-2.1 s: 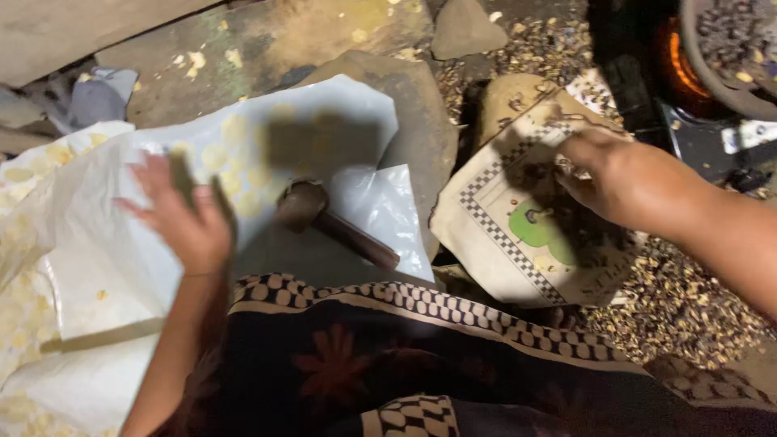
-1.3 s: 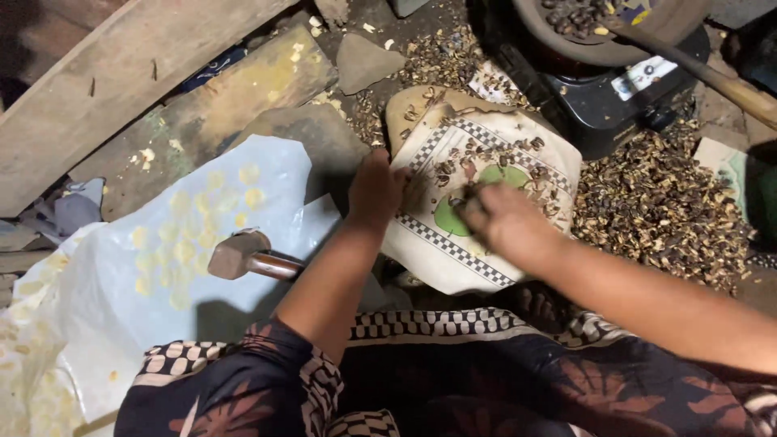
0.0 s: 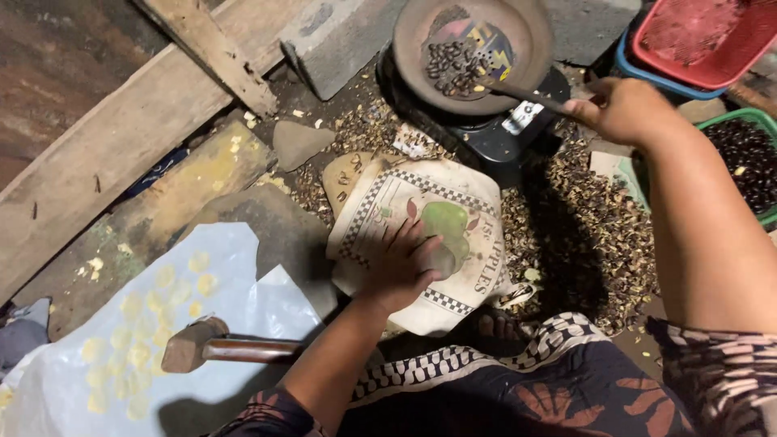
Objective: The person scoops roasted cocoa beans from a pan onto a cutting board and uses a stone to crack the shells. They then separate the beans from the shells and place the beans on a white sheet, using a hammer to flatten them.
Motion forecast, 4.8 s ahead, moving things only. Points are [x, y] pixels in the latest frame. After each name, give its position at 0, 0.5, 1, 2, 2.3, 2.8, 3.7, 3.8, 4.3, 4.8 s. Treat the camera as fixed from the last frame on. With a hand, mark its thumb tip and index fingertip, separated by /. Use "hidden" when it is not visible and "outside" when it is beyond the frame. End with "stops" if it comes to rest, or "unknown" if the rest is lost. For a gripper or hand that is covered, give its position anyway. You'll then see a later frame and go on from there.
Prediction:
slotted ladle with wooden handle: [492, 81] [496, 71] [479, 79] [480, 76] [480, 75] [495, 82] [493, 65] [496, 64] [480, 80] [471, 52]
scoopful of roasted beans: [454, 67] [458, 49] [461, 55] [471, 45] [475, 42] [486, 58] [491, 42] [492, 41] [472, 56] [464, 33]
left hand: [440, 273]/[441, 237] [444, 278]/[439, 236] [445, 278]/[440, 235] [446, 281]/[439, 236] [446, 284]/[433, 233] [423, 290]/[402, 274] [342, 256]/[331, 238] [350, 251]/[339, 240] [398, 242]/[388, 216] [400, 244]/[392, 220]
right hand: [565, 106]/[589, 88] [556, 123]/[548, 111] [526, 132]/[521, 122] [524, 128]/[519, 117] [528, 130]/[524, 118] [553, 139]/[545, 134] [549, 122]/[558, 117] [549, 120]/[555, 119] [546, 134]/[548, 133] [531, 108]/[536, 102]

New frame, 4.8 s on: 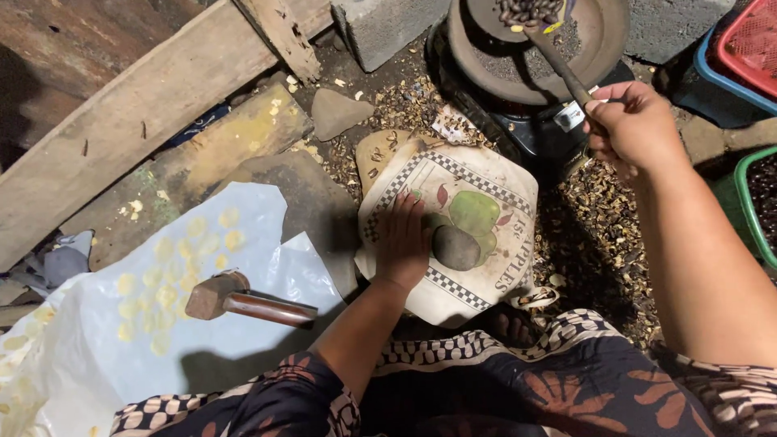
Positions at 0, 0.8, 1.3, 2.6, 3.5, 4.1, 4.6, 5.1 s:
slotted ladle with wooden handle: [534, 34] [548, 70] [545, 74] [556, 74] [525, 131] [485, 152] outside outside
scoopful of roasted beans: [529, 12] [534, 46] [531, 46] [542, 45] [500, 114] [430, 212] stops
left hand: [426, 229]/[421, 204] [426, 230]/[422, 203] [431, 229]/[422, 202] [433, 230]/[420, 202] [431, 229]/[408, 191] [433, 232]/[419, 194] [441, 259]/[429, 212] [449, 285]/[407, 224]
right hand: [591, 103]/[598, 97] [608, 139]/[613, 135] [608, 141]/[611, 134] [625, 146]/[631, 140] [632, 227]/[637, 206] [595, 257]/[602, 227] outside [776, 307]/outside

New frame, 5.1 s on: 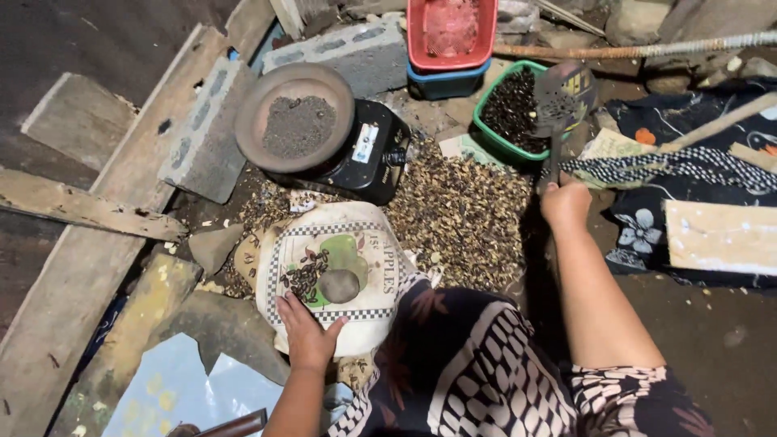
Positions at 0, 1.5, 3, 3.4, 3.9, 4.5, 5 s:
slotted ladle with wooden handle: [561, 119] [553, 125] [308, 78] [308, 111] [307, 125] [278, 116] [326, 104]
right hand: [552, 184]/[555, 173] [557, 187]/[554, 186] [370, 128]/[363, 107] [358, 146]/[353, 143] [351, 149]/[355, 149] [345, 164]/[338, 143] [449, 132]/[444, 121]

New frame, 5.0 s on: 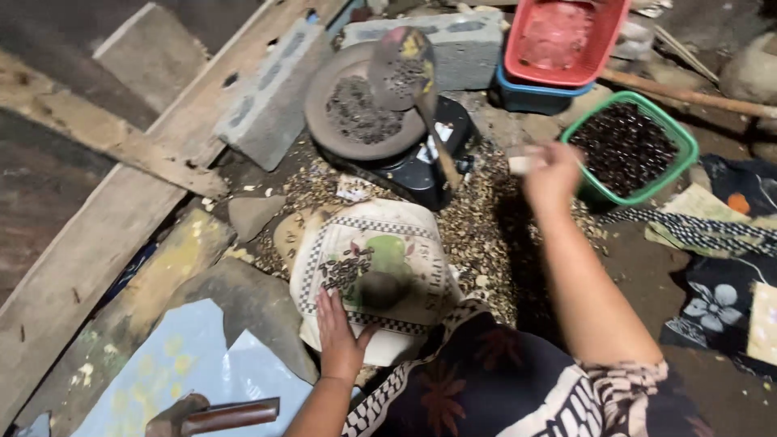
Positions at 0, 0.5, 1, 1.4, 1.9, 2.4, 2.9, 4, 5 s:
round grey stone: [380, 289] [380, 289] [380, 289] [380, 289] [376, 291] [418, 247] [374, 250] [380, 246] [387, 241]
green plastic basket of beans: [628, 149] [629, 152] [642, 199] [655, 233] [605, 239] stops
left hand: [376, 324]/[333, 291] [379, 325]/[335, 292] [377, 326]/[333, 292] [374, 322]/[328, 288] [331, 288]/[330, 278] [371, 259]/[365, 251] [354, 263]/[346, 257] [365, 259]/[358, 254] [372, 254]/[362, 251]
right hand: [542, 157]/[538, 145] [636, 201]/[639, 203] [648, 252]/[652, 255] [677, 289]/[719, 306] [389, 324]/[363, 285] [403, 253]/[409, 233] [365, 267]/[357, 248] [375, 265]/[369, 246] [378, 256]/[374, 230]

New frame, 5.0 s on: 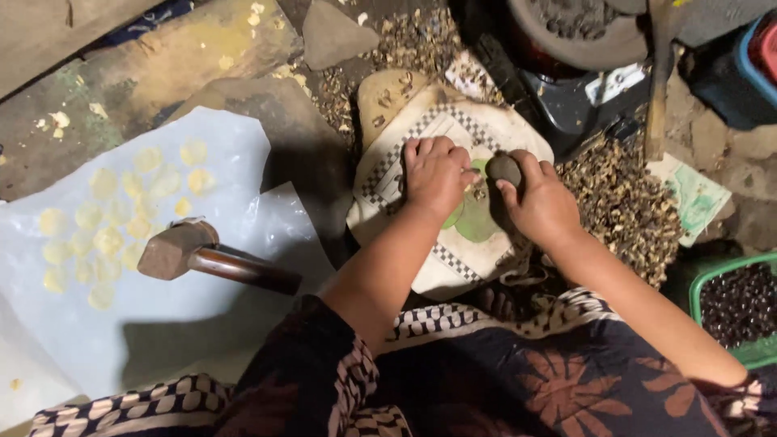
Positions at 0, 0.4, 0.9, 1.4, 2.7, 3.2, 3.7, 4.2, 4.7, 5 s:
round grey stone: [504, 171] [494, 159] [467, 160] [473, 156] [476, 153] [475, 144] [478, 152] [483, 149] [471, 158] [467, 161]
left hand: [473, 175]/[464, 166] [453, 173]/[458, 157] [447, 175]/[446, 149] [445, 169]/[442, 153] [451, 169]/[451, 156] [431, 162]/[433, 144] [428, 161]/[431, 146] [438, 176]/[447, 165] [442, 166]/[441, 142] [436, 159]/[436, 149]
right hand: [500, 187]/[512, 154] [492, 174]/[502, 140] [468, 181]/[471, 148] [477, 182]/[480, 155] [481, 172]/[490, 138] [473, 156]/[485, 133] [482, 171]/[491, 139] [487, 169]/[492, 133] [468, 174]/[479, 148] [469, 180]/[473, 151]

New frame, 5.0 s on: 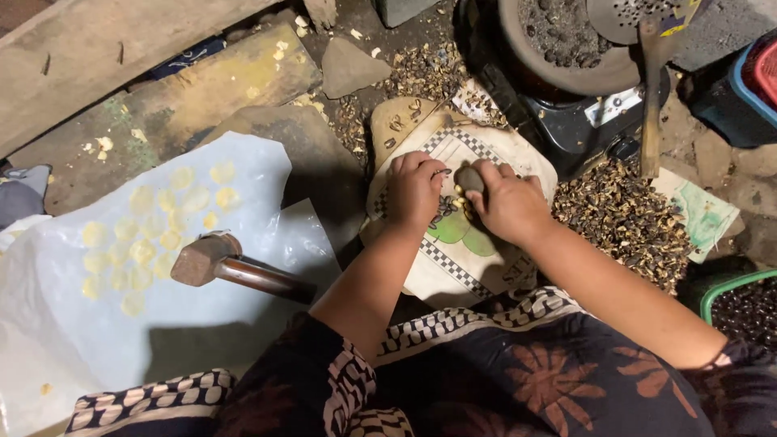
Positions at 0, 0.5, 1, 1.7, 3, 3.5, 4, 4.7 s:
round grey stone: [471, 178] [469, 165] [468, 164] [460, 162] [486, 171] [486, 171] [486, 171] [499, 173]
left hand: [442, 177]/[441, 167] [434, 180]/[434, 165] [442, 180]/[441, 164] [421, 176]/[432, 155] [469, 217]/[465, 213] [459, 209]/[457, 206] [459, 181]/[457, 194] [393, 165]/[392, 179]
right hand: [473, 196]/[475, 169] [468, 184]/[476, 151] [472, 181]/[477, 151] [470, 184]/[465, 157] [501, 212]/[498, 207] [492, 222]/[492, 216] [494, 223]/[488, 218] [490, 198]/[492, 156]

